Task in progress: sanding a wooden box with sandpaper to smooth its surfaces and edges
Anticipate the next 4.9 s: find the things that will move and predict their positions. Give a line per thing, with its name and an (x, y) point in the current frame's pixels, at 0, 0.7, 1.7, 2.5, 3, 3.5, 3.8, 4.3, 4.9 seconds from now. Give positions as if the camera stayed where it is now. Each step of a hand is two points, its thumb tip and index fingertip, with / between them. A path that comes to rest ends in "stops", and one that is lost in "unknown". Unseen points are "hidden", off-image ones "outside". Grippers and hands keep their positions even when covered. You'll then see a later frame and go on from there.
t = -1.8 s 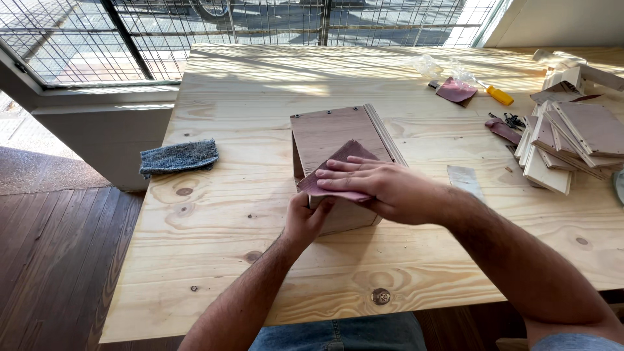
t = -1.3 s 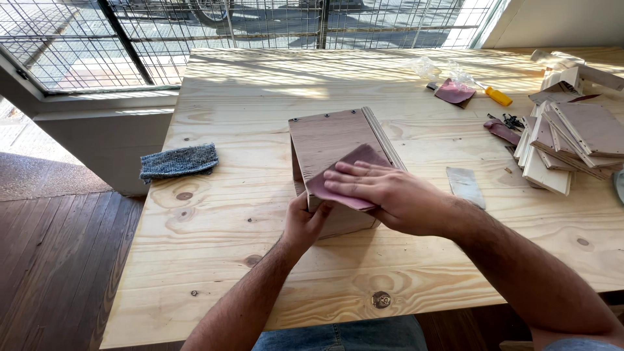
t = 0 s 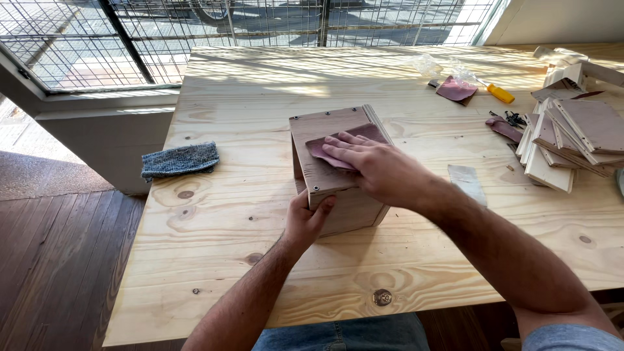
maroon sandpaper sheet: (347, 147) (319, 175) (329, 147) (323, 127) (340, 124) (362, 119) (381, 114) (381, 125) (385, 137)
left hand: (333, 198)/(326, 206) (335, 188)/(337, 190) (332, 199)/(325, 205) stops
right hand: (341, 172)/(320, 149) (320, 202)/(290, 192) (323, 173)/(298, 158) (316, 148)/(299, 123) (343, 141)/(320, 121) (357, 135)/(342, 118) (369, 130)/(360, 112) (378, 142)/(360, 128) (378, 160)/(362, 139)

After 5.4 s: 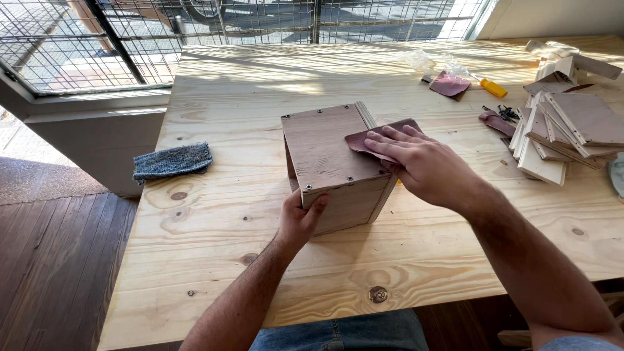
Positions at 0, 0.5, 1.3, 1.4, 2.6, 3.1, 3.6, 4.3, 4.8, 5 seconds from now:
maroon sandpaper sheet: (384, 140) (386, 150) (390, 153) (380, 163) (333, 152) (315, 162) (313, 168) (318, 158) (325, 139) (323, 130)
right hand: (382, 162)/(365, 143) (383, 174)/(365, 152) (389, 179)/(368, 161) (379, 188)/(356, 174) (328, 179)/(310, 155) (318, 186)/(290, 171) (315, 193)/(287, 182) (320, 187)/(291, 171) (317, 165)/(299, 146) (317, 152)/(303, 133)

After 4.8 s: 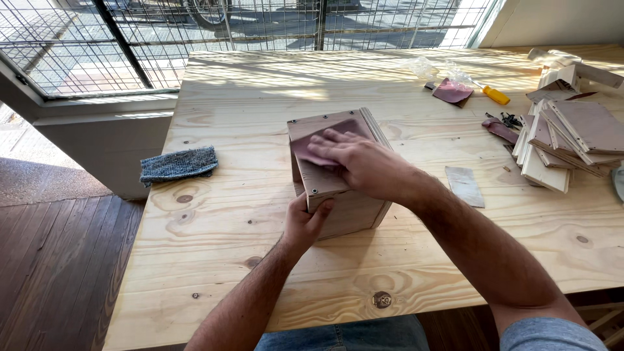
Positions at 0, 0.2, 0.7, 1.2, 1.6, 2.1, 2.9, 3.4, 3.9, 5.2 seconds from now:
maroon sandpaper sheet: (331, 142) (329, 133) (352, 134) (373, 112) (381, 126) (398, 153) (399, 165) (385, 180) (372, 179) (362, 179)
right hand: (323, 168)/(304, 149) (322, 155)/(309, 136) (346, 151)/(333, 132) (369, 126)/(355, 111) (380, 141)/(361, 129) (402, 174)/(378, 157) (403, 191)/(378, 171) (386, 206)/(361, 187) (367, 205)/(348, 180) (356, 210)/(337, 181)

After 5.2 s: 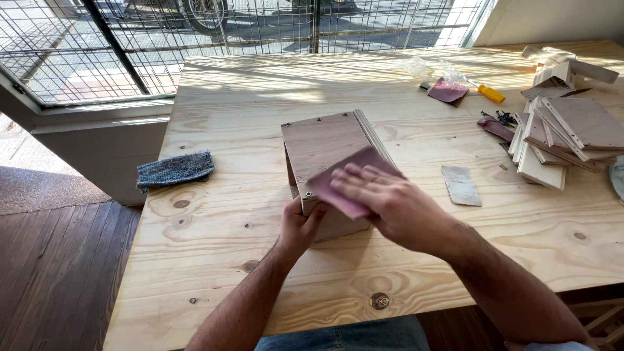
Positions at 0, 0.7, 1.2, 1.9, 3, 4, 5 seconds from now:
maroon sandpaper sheet: (356, 181) (335, 176) (327, 161) (305, 164) (326, 123) (349, 130) (371, 156)
right hand: (351, 213)/(331, 185) (339, 204)/(318, 177) (336, 188)/(314, 163) (310, 184)/(287, 171) (328, 145)/(313, 124) (349, 145)/(328, 134) (375, 178)/(354, 160)

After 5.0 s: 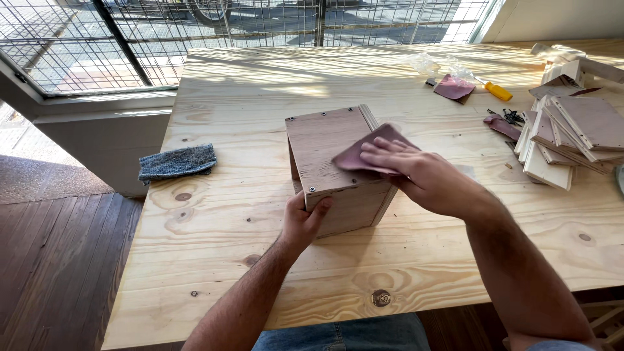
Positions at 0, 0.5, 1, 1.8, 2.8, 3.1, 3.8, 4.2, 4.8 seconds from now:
maroon sandpaper sheet: (376, 151) (400, 153) (380, 166) (313, 174) (305, 181) (304, 179) (317, 148) (311, 176) (329, 163)
left hand: (330, 197)/(321, 207) (330, 197)/(323, 207) (329, 198)/(321, 208) (331, 196)/(332, 204) (334, 198)/(332, 202) (334, 197)/(327, 193) (330, 201)/(324, 206) (334, 194)/(331, 195) (330, 198)/(323, 206)
right hand: (380, 173)/(358, 155) (395, 174)/(386, 152) (379, 191)/(362, 171) (321, 197)/(296, 183) (317, 199)/(291, 196) (314, 194)/(290, 193) (320, 172)/(301, 160) (323, 191)/(303, 190) (341, 178)/(319, 169)

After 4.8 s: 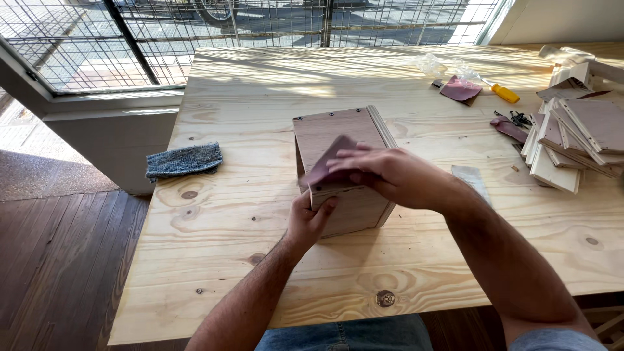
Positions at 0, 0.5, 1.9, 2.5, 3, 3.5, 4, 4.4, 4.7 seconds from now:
plywood box: (346, 171) (347, 171) (346, 172) (346, 171) (347, 170) (339, 175) (323, 176) stops
maroon sandpaper sheet: (335, 163) (332, 173) (314, 149) (366, 154) (368, 145) (393, 151) (365, 188) (368, 186) (381, 162)
left hand: (335, 197)/(328, 205) (337, 195)/(336, 197) (332, 202)/(329, 206) (333, 201)/(326, 209) (335, 198)/(326, 208) (292, 188)/(291, 204) (248, 158)/(275, 182) stops
right hand: (347, 177)/(325, 169) (346, 186)/(322, 182) (322, 165)/(308, 158) (375, 173)/(357, 157) (382, 159)/(359, 155) (400, 179)/(391, 154) (370, 229)/(356, 193) (380, 231)/(360, 191) (384, 193)/(373, 167)

